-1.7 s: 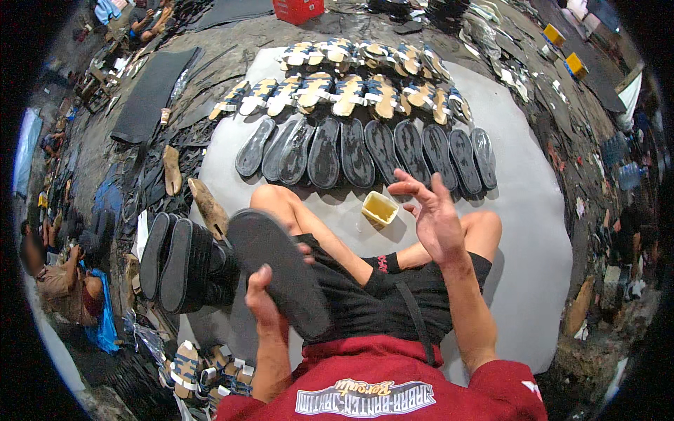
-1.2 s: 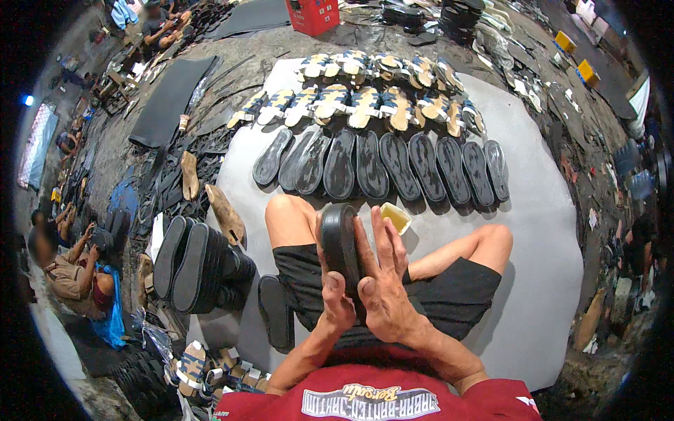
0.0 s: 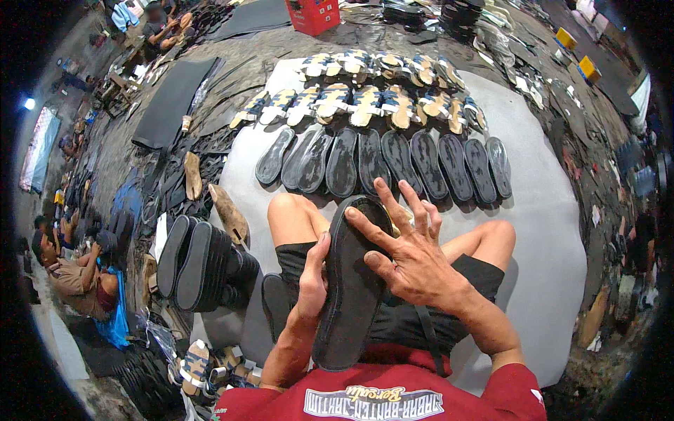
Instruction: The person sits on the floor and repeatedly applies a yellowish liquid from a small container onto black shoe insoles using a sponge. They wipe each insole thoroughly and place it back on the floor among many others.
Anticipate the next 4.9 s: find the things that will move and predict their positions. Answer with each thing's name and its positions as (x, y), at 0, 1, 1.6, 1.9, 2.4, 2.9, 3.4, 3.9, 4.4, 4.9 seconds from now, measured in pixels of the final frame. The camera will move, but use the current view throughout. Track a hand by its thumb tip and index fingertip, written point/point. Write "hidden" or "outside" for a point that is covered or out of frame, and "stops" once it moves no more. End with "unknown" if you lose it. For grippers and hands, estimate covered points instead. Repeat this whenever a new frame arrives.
black shoe insole: (353, 282) (316, 242) (300, 244) (329, 237) (321, 235) (339, 233) (347, 237) (348, 230) (348, 239) (346, 237)
left hand: (317, 234)/(355, 224) (272, 196)/(328, 182) (276, 236)/(309, 217) (305, 233)/(337, 218) (296, 233)/(330, 221) (311, 232)/(334, 213) (319, 236)/(344, 225) (321, 231)/(346, 218) (318, 236)/(345, 225) (316, 235)/(338, 228)
right hand: (364, 258)/(348, 219) (362, 294)/(339, 257) (411, 217)/(405, 216) (403, 218)/(396, 214) (427, 206)/(404, 217) (354, 294)/(347, 254) (370, 250)/(356, 213) (370, 247)/(355, 211) (368, 260)/(356, 222) (361, 276)/(340, 243)

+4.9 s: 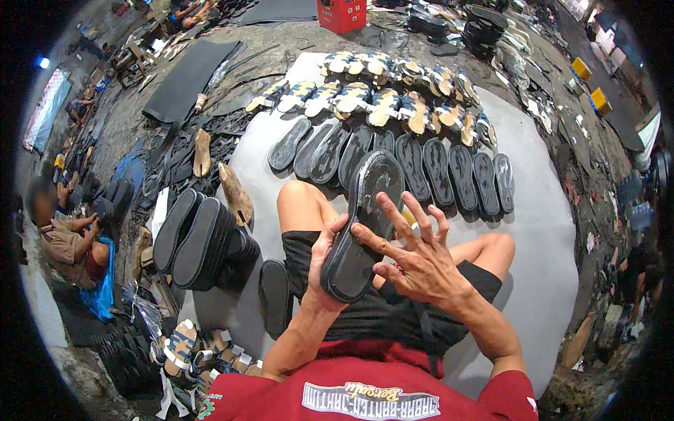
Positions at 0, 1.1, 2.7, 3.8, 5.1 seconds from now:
black shoe insole: (362, 225) (368, 242) (350, 282) (338, 247) (356, 246)
left hand: (332, 220)/(357, 215) (347, 242)/(367, 225) (336, 215)/(369, 194) (299, 228)/(332, 216) (328, 230)/(366, 224)
right hand: (372, 265)/(355, 231) (374, 304)/(346, 286) (372, 251)/(356, 214) (406, 224)/(403, 217) (383, 222)/(378, 187)

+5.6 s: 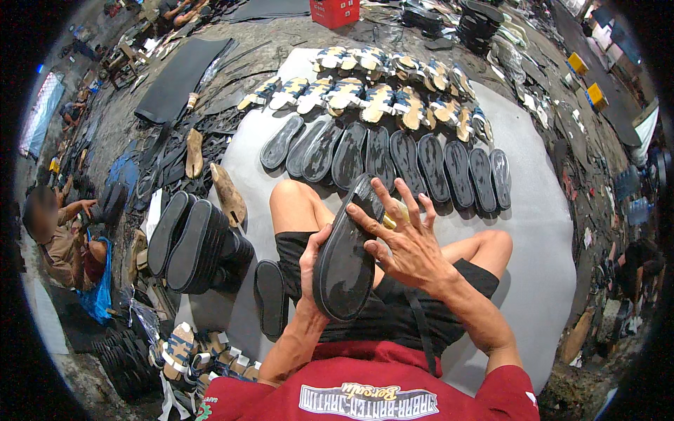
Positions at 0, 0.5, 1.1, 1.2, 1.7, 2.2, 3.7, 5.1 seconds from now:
black shoe insole: (350, 248) (347, 246) (350, 246) (353, 249) (341, 239) (338, 238) (262, 125) (277, 143)
left hand: (320, 228)/(356, 220) (320, 225)/(353, 214) (323, 227)/(353, 215) (321, 226)/(353, 216) (312, 218)/(342, 212) (308, 221)/(341, 212) (240, 125)/(254, 117) (272, 259)/(242, 244)
right hand: (364, 245)/(352, 212) (353, 268)/(335, 236) (347, 303)/(321, 281) (349, 306)/(321, 287) (357, 301)/(333, 278) (364, 271)/(346, 249) (459, 222)/(457, 206) (445, 247)/(448, 230)

